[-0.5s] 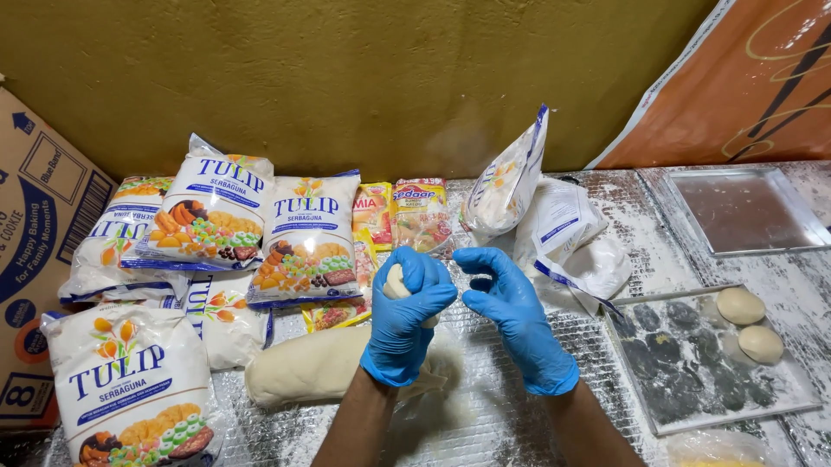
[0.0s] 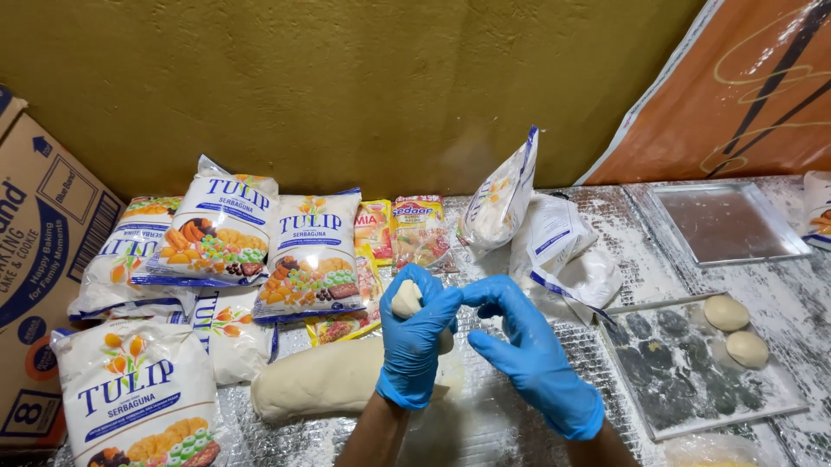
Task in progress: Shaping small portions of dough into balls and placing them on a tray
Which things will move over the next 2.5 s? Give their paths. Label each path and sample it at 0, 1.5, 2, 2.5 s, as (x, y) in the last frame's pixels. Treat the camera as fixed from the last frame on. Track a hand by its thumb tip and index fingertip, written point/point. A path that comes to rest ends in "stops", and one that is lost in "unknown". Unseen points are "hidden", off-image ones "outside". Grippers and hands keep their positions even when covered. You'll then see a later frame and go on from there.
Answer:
small piece of dough: (412, 305) (537, 303) (471, 331) (473, 305)
left hand: (456, 288)/(438, 304) (472, 291)/(474, 267) (402, 308)/(433, 228) (384, 302)/(429, 239)
right hand: (470, 331)/(459, 299) (565, 245)/(559, 285) (520, 310)/(482, 267) (487, 297)/(462, 276)

